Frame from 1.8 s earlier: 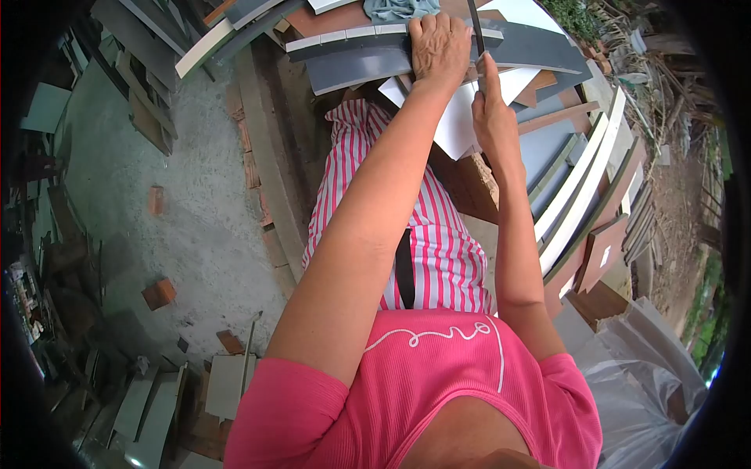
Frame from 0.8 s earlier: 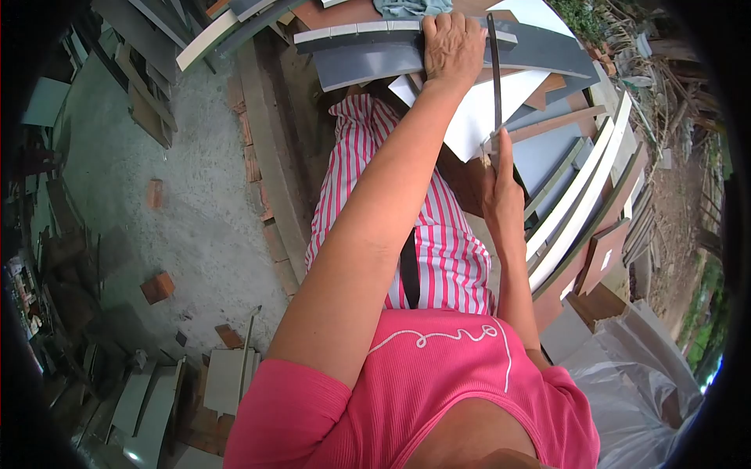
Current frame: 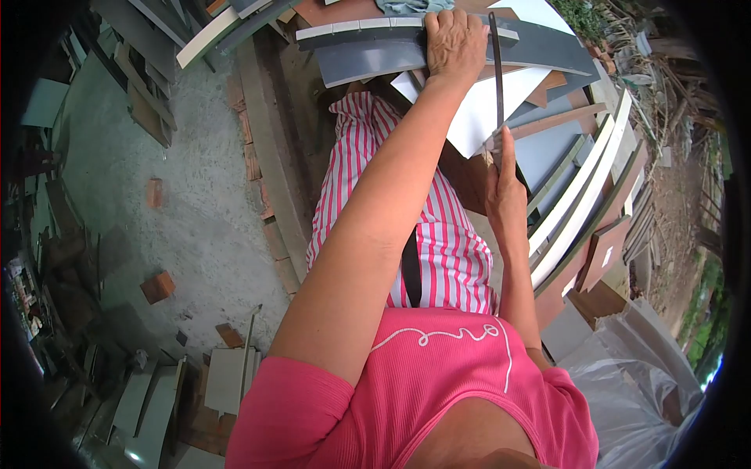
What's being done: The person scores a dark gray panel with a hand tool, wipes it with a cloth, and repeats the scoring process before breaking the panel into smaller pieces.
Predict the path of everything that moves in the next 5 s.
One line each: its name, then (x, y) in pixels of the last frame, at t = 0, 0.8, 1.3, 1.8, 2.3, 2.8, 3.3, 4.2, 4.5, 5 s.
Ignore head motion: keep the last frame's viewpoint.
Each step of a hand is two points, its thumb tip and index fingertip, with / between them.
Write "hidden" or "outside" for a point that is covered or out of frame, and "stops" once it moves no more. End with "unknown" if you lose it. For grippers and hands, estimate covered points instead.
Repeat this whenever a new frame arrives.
small hacksaw: (499, 97) (482, 21) (494, 76) (488, 25) (494, 85) (496, 40) (495, 46) (494, 81) (495, 69) (495, 108)
left hand: (487, 28)/(473, 24) (473, 17)/(459, 15) (482, 27)/(468, 25) (479, 25)/(466, 24) (481, 27)/(468, 25) (488, 37)/(473, 36) (487, 35)/(471, 32) stops
right hand: (492, 169)/(509, 130) (483, 81)/(494, 41) (490, 150)/(506, 108) (488, 85)/(500, 46) (492, 159)/(506, 117) (486, 108)/(502, 69) (491, 115)/(505, 75) (489, 154)/(502, 113) (494, 139)/(507, 97) (488, 179)/(505, 141)

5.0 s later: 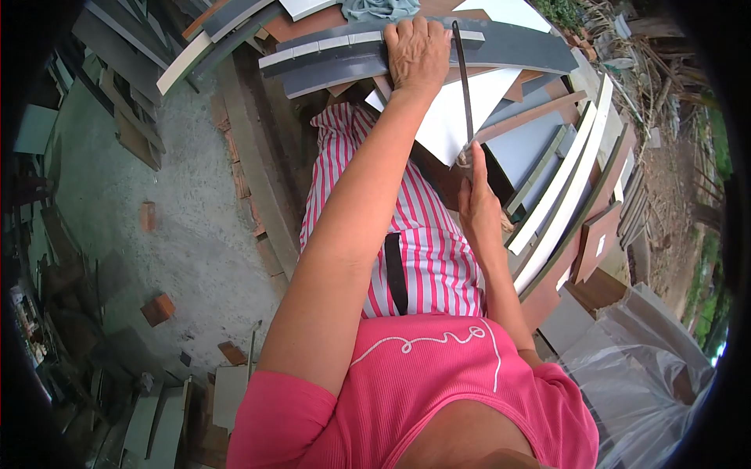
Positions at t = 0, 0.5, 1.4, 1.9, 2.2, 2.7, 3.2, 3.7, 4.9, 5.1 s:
small hacksaw: (467, 109) (457, 42) (454, 45) (460, 89) (455, 46) (462, 91) (460, 59) (463, 92) (461, 76) (454, 27)
right hand: (466, 181)/(480, 141) (461, 109)/(471, 68) (462, 115)/(467, 72) (463, 162)/(477, 116) (462, 112)/(472, 70) (464, 161)/(473, 117) (467, 129)/(472, 84) (465, 165)/(475, 117) (464, 148)/(471, 104) (459, 84)/(466, 43)

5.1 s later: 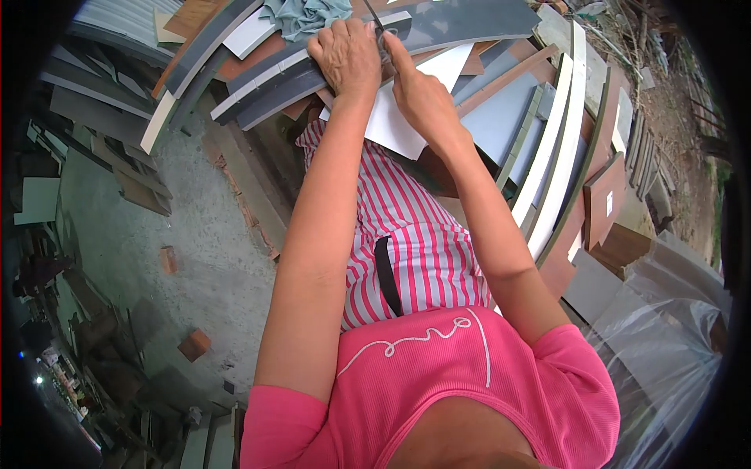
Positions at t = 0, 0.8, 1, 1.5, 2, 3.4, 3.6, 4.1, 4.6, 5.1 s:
small hacksaw: (377, 21) (381, 31) (404, 78) (395, 59) (379, 29) (398, 65) (405, 77) (404, 75) (375, 23) (398, 73)
right hand: (400, 76)/(394, 33) (409, 96)/(401, 52) (429, 151)/(424, 104) (422, 132)/(416, 85) (409, 93)/(401, 49) (424, 135)/(419, 89) (432, 148)/(426, 101) (428, 146)/(423, 101) (404, 86)/(396, 42) (427, 147)/(420, 100)

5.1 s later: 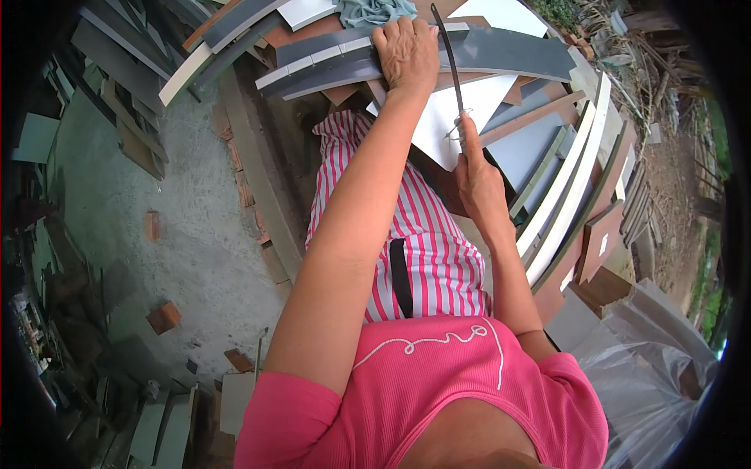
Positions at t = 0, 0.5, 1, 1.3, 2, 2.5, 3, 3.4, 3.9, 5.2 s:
small hacksaw: (456, 87) (452, 50) (462, 102) (466, 96) (448, 32) (464, 73) (466, 96) (456, 47) (454, 39) (454, 38)
left hand: (437, 30)/(421, 30) (441, 35)/(427, 33) (442, 37)/(427, 36) (438, 33)/(423, 31) (441, 37)/(426, 36) (451, 43)/(435, 41) stops
right hand: (466, 162)/(471, 118) (465, 117)/(469, 75) (469, 174)/(477, 130) (474, 171)/(481, 126) (460, 99)/(463, 58) (471, 142)/(477, 98) (474, 167)/(480, 122) (467, 117)/(473, 73) (461, 104)/(467, 62) (462, 105)/(468, 62)

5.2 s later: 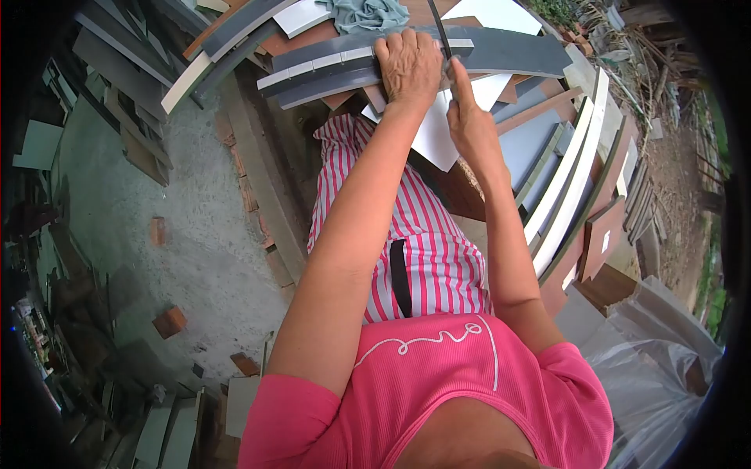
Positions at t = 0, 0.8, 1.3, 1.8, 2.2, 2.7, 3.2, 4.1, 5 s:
small hacksaw: (445, 40) (456, 99) (451, 66) (442, 36) (459, 96) (458, 99) (450, 51) (456, 49) (452, 41)
left hand: (436, 45)/(424, 45) (437, 45)/(425, 44) (437, 46)/(425, 45) (437, 43)/(424, 43) (439, 45)/(427, 43) (438, 45)/(426, 44) (441, 47)/(427, 46) (451, 55)/(436, 54) (443, 43)/(430, 43)
right hand: (455, 105)/(459, 63) (461, 172)/(469, 130) (456, 132)/(463, 91) (452, 99)/(457, 58) (467, 166)/(473, 123) (463, 169)/(471, 128) (455, 117)/(462, 75) (459, 114)/(467, 74) (459, 101)/(464, 60)

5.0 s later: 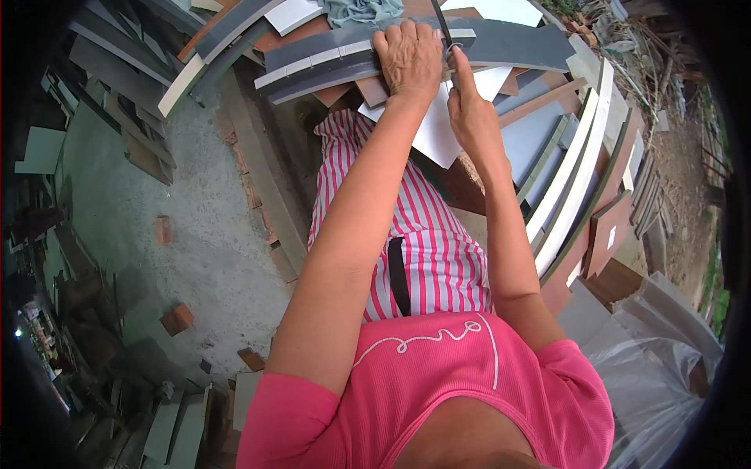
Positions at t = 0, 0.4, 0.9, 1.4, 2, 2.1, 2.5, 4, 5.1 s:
small hacksaw: (446, 32) (463, 94) (459, 98) (450, 46) (447, 33) (456, 77) (448, 42) (452, 46) (447, 31)
right hand: (455, 94)/(460, 51) (469, 164)/(479, 120) (464, 168)/(473, 125) (459, 115)/(464, 72) (456, 102)/(460, 59) (462, 146)/(470, 102) (455, 110)/(462, 67) (461, 114)/(468, 70) (461, 99)/(463, 57)

